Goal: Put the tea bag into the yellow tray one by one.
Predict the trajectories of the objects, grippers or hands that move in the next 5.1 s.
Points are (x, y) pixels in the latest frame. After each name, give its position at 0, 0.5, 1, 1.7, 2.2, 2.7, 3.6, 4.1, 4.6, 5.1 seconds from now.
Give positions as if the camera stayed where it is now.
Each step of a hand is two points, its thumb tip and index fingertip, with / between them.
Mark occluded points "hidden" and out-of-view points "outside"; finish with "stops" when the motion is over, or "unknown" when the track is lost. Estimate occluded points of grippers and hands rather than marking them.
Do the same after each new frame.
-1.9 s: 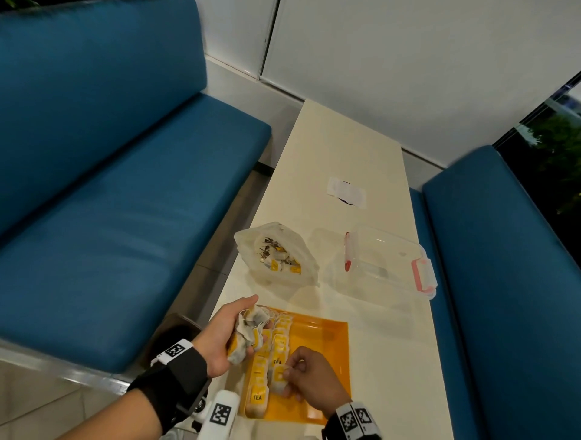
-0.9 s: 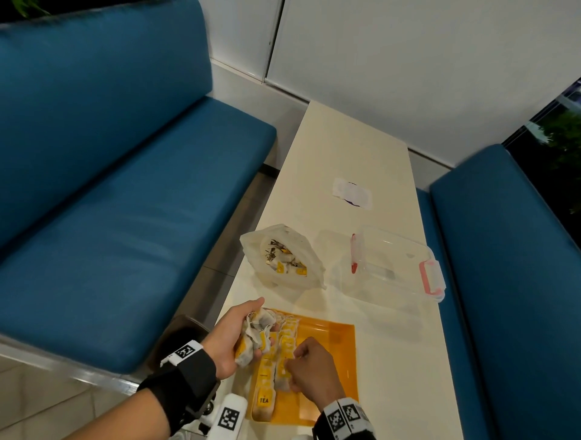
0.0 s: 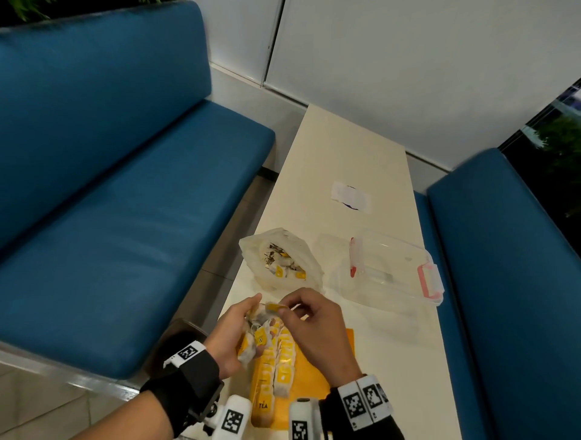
bunch of tea bags: (255, 333) (248, 333) (253, 336) (255, 340) (257, 338) (254, 340) (254, 346) (253, 343) (249, 338) (251, 345)
tea bag with yellow tag: (271, 310) (308, 337) (289, 393) (282, 383) (281, 383) (281, 383) (281, 383) (281, 383) (281, 383) hidden
tea bag with yellow tag: hidden hidden hidden hidden hidden (269, 344) (281, 328) (289, 317) (300, 341) (292, 398)
left hand: (263, 296)/(279, 313) (256, 299)/(269, 320) (261, 302)/(273, 323) (264, 303)/(274, 322) (263, 300)/(275, 319) (265, 303)/(280, 320) (278, 314)/(281, 318) (276, 310)/(279, 315) (268, 307)/(272, 314) (271, 312)/(272, 318)
right hand: (282, 310)/(281, 309) (316, 336)/(319, 339) (292, 389)/(296, 385) (287, 382)/(289, 377) (285, 344)/(287, 341) (274, 341)/(265, 330) (296, 322)/(295, 314) (300, 318)/(300, 316) (315, 343)/(312, 337) (303, 394)/(297, 386)

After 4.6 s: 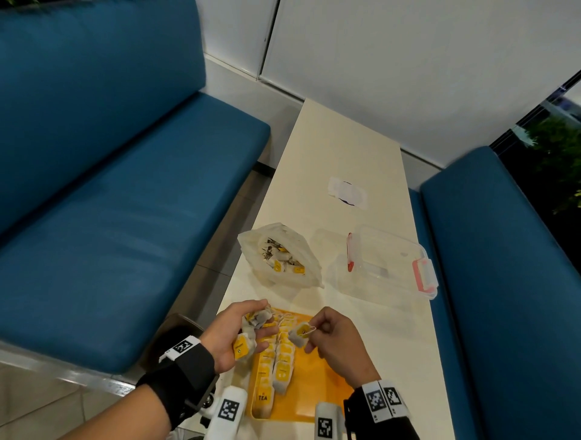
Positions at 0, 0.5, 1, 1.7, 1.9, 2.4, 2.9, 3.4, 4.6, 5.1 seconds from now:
bunch of tea bags: (250, 332) (252, 339) (253, 340) (253, 339) (254, 338) (257, 323) (242, 331) (247, 341) (258, 343) (256, 343)
tea bag with yellow tag: (300, 334) (292, 389) (281, 386) (282, 384) (281, 390) (281, 390) (281, 390) hidden hidden hidden
tea bag with yellow tag: hidden hidden hidden hidden hidden (251, 348) (296, 342) (289, 400) (281, 395) (281, 396)
left hand: (269, 301)/(272, 308) (271, 306)/(272, 312) (272, 306)/(273, 313) (270, 305)/(273, 312) (273, 307)/(277, 315) (269, 305)/(274, 317) (256, 309)/(260, 314) (264, 316)/(268, 321) (270, 321)/(277, 329) (264, 298)/(287, 326)
right hand: (314, 336)/(311, 330) (303, 386)/(297, 378) (290, 383)/(287, 376) (284, 376)/(288, 366) (271, 341)/(274, 335) (255, 347)/(254, 346) (304, 338)/(308, 338) (292, 397)/(294, 391) (283, 386)/(293, 369) (264, 333)/(270, 315)

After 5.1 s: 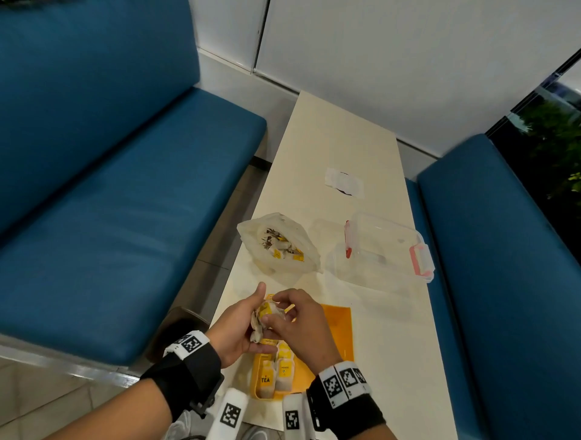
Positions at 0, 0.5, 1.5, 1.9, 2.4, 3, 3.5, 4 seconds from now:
bunch of tea bags: (259, 326) (257, 322) (252, 317) (257, 321) (260, 323) (260, 331) (248, 320) hidden
tea bag with yellow tag: (270, 311) (272, 305) (296, 352) (287, 381) (284, 378) (277, 379) stops
tea bag with yellow tag: hidden hidden (265, 302) (272, 307) (274, 312) (280, 315) (297, 295) (310, 321)
left hand: (265, 283)/(288, 309) (277, 313)/(278, 315) (262, 297)/(267, 305) (269, 303)/(272, 309) (270, 307)/(275, 313) (279, 303)/(285, 322) (267, 291)/(267, 310) (273, 331)/(257, 331)
right hand: (266, 316)/(271, 299) (282, 300)/(277, 297) (306, 343)/(308, 342) (293, 376)/(292, 372) (285, 390)/(294, 372) (290, 323)/(283, 317) (313, 303)/(306, 301) (325, 313)/(319, 313)

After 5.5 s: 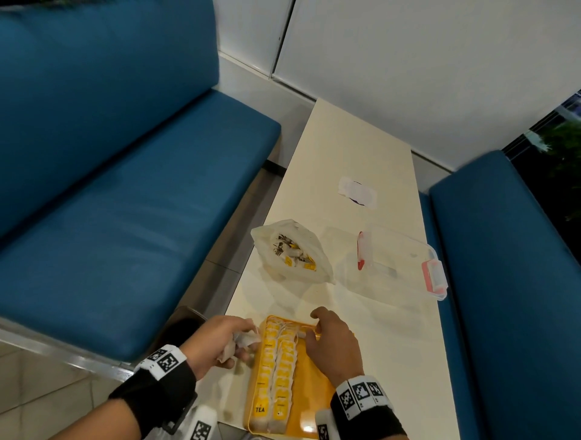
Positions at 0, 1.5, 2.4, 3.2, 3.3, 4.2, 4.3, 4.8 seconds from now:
tea bag with yellow tag: hidden hidden hidden (272, 319) (275, 321) (313, 329) (315, 336) (306, 355)
left hand: (253, 321)/(259, 337) (276, 324)/(274, 320) (272, 339)/(269, 320) (275, 277)/(291, 292) (283, 283)/(292, 295) (265, 317)/(268, 311) (269, 320)/(271, 311) (276, 333)/(279, 314)
right hand: (309, 328)/(310, 312) (326, 338)/(325, 335) (307, 341)/(311, 339) (269, 328)/(275, 326) (280, 321)/(278, 321) (324, 332)/(324, 329) (327, 335)/(327, 335) (314, 357)/(311, 355)

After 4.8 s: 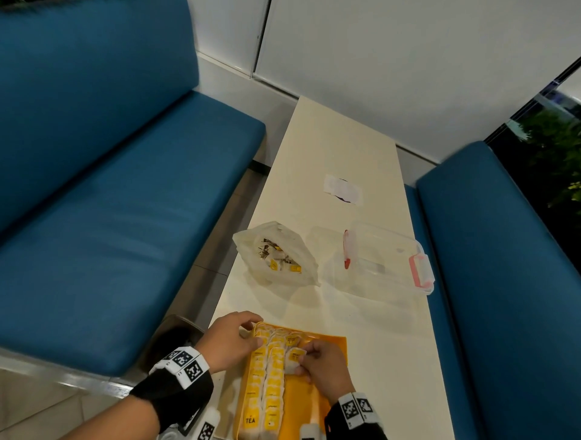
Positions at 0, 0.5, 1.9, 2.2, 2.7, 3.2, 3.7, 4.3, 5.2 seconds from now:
tea bag with yellow tag: (294, 359) (294, 346) (298, 343) stops
bunch of tea bags: hidden hidden hidden hidden (292, 273) (292, 269) (294, 248) (277, 282) (267, 327)
clear plastic bag of tea bags: (276, 254) (276, 254) (289, 261) (292, 261) (293, 261) (293, 259) (306, 255) (286, 260) (286, 260)
left hand: (263, 340)/(265, 320) (265, 339)/(266, 319) (296, 273)/(289, 267) (299, 269)/(294, 262) (290, 270)/(287, 274) (290, 268)/(289, 271) (292, 252)/(307, 239) (274, 281)/(283, 264) (277, 304)/(290, 307)
right hand: (303, 360)/(300, 359) (301, 347)/(296, 350) (320, 268)/(313, 266) (324, 269)/(317, 268) (326, 268)/(320, 269) (325, 268)/(318, 268) (334, 261)/(330, 264) (312, 299)/(315, 267) (276, 316)/(279, 295)

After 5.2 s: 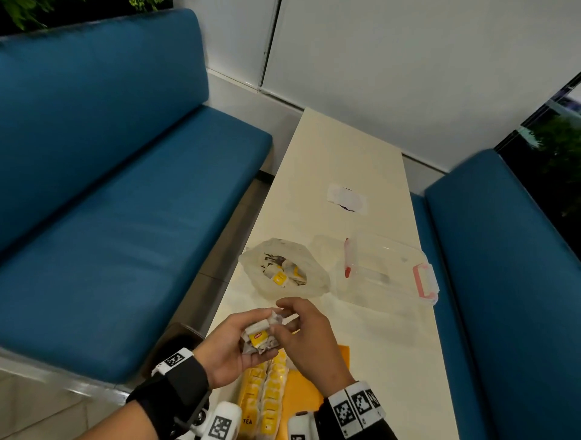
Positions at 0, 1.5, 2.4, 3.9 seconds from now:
tea bag with yellow tag: hidden hidden (273, 321) (297, 365)
small yellow tea tag: (259, 338) (314, 287) hidden hidden
left hand: (272, 312)/(286, 315) (258, 303)/(275, 315) (264, 306)/(285, 317) (260, 309)/(272, 319)
right hand: (271, 324)/(274, 302) (320, 287)/(319, 285) (289, 320)/(284, 304) (307, 363)/(299, 362)

